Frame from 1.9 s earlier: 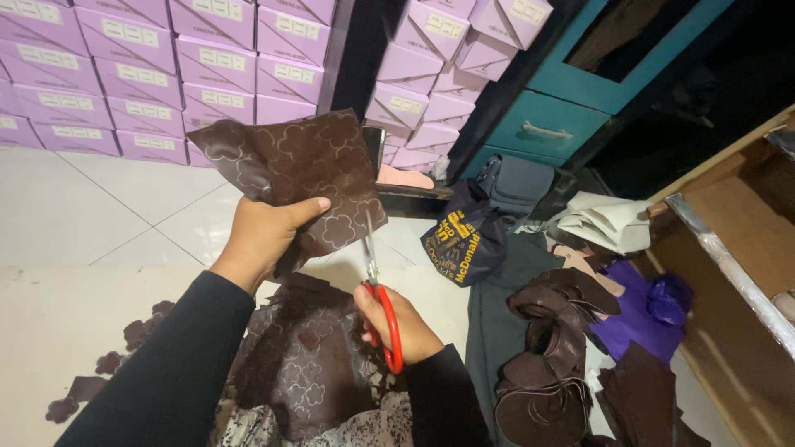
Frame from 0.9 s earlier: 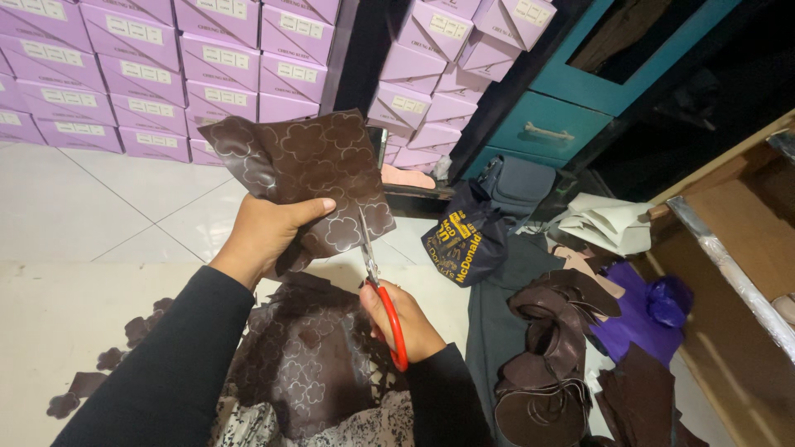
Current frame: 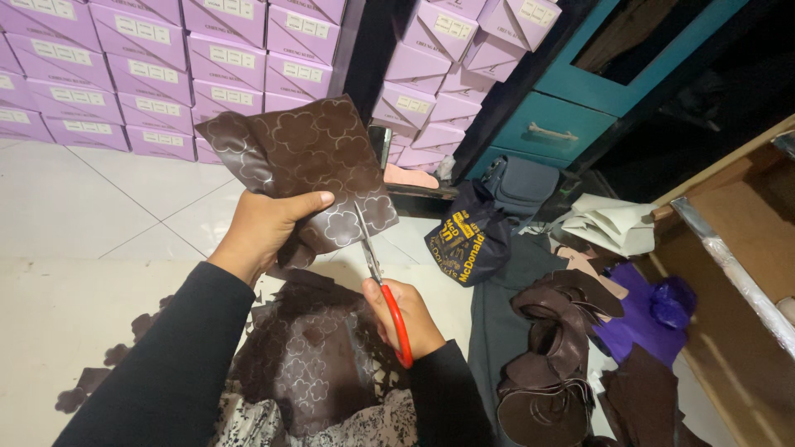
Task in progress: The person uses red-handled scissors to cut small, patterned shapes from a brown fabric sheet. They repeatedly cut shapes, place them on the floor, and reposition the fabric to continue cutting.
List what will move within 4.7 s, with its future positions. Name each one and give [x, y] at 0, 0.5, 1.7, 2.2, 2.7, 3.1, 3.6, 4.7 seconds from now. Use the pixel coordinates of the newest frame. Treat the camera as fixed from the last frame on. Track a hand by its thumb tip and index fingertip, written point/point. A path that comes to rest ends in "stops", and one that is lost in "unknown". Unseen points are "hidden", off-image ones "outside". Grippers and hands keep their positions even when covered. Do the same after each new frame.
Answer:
brown flower-patterned fabric sheet: [311, 168] [325, 178] [331, 184] [326, 179] [325, 174] [314, 168] [325, 175] [333, 186]
left hand: [326, 197]/[320, 185] [336, 208]/[334, 194] [343, 216]/[341, 200] [338, 211]/[335, 201] [339, 205]/[337, 190] [330, 200]/[323, 197] [339, 206]/[335, 195] [344, 216]/[342, 197]
right hand: [369, 283]/[378, 313] [371, 279]/[375, 310] [372, 281]/[367, 307] [376, 282]/[363, 307] [372, 281]/[369, 307] stops

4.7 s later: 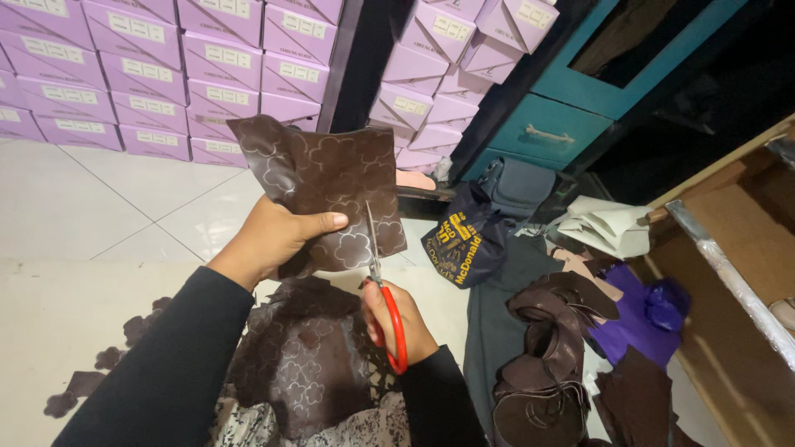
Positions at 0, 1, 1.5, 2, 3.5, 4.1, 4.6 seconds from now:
brown flower-patterned fabric sheet: [329, 189] [330, 200] [339, 205] [343, 202] [345, 206] [346, 204] [352, 213]
left hand: [341, 219]/[339, 200] [342, 222]/[344, 204] [348, 227]/[348, 207] [351, 223]/[348, 199] [357, 227]/[358, 208] [358, 222]/[359, 212] [362, 229]/[362, 222]

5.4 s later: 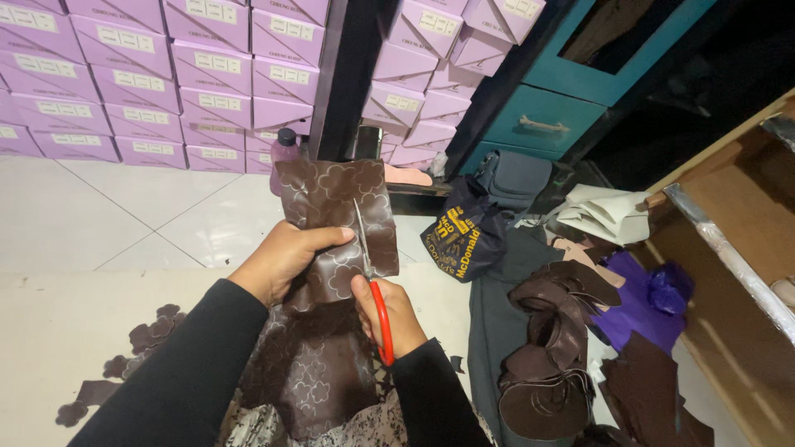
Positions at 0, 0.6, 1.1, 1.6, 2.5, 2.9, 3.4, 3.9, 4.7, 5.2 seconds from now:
brown flower-patterned fabric sheet: [339, 223] [351, 224] [347, 222] [348, 222] [350, 223] [348, 223] [341, 228] [344, 236] stops
left hand: [347, 232]/[350, 231] [358, 233]/[358, 232] [352, 232]/[353, 236] [355, 230]/[356, 231] [356, 234]/[359, 235] [357, 232]/[359, 234] [342, 223]/[345, 209] [345, 229]/[346, 232] [354, 229]/[357, 233] [354, 228]/[358, 231]

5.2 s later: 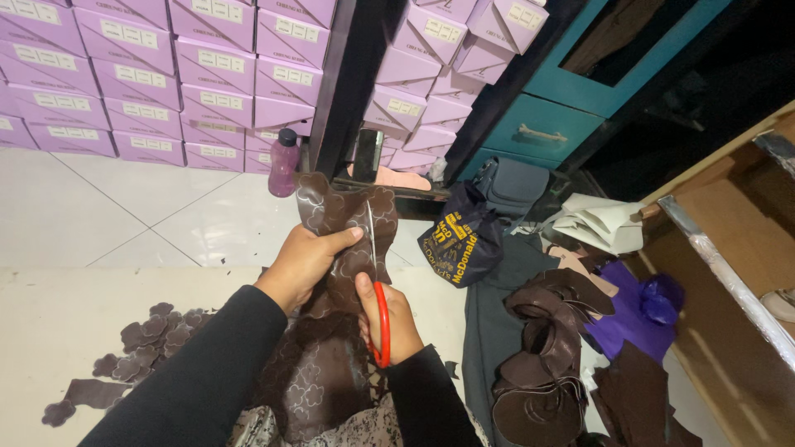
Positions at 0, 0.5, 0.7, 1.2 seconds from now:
left hand: [357, 230]/[360, 233] [348, 223]/[348, 214] [350, 226]/[353, 224] [359, 239]/[364, 239]

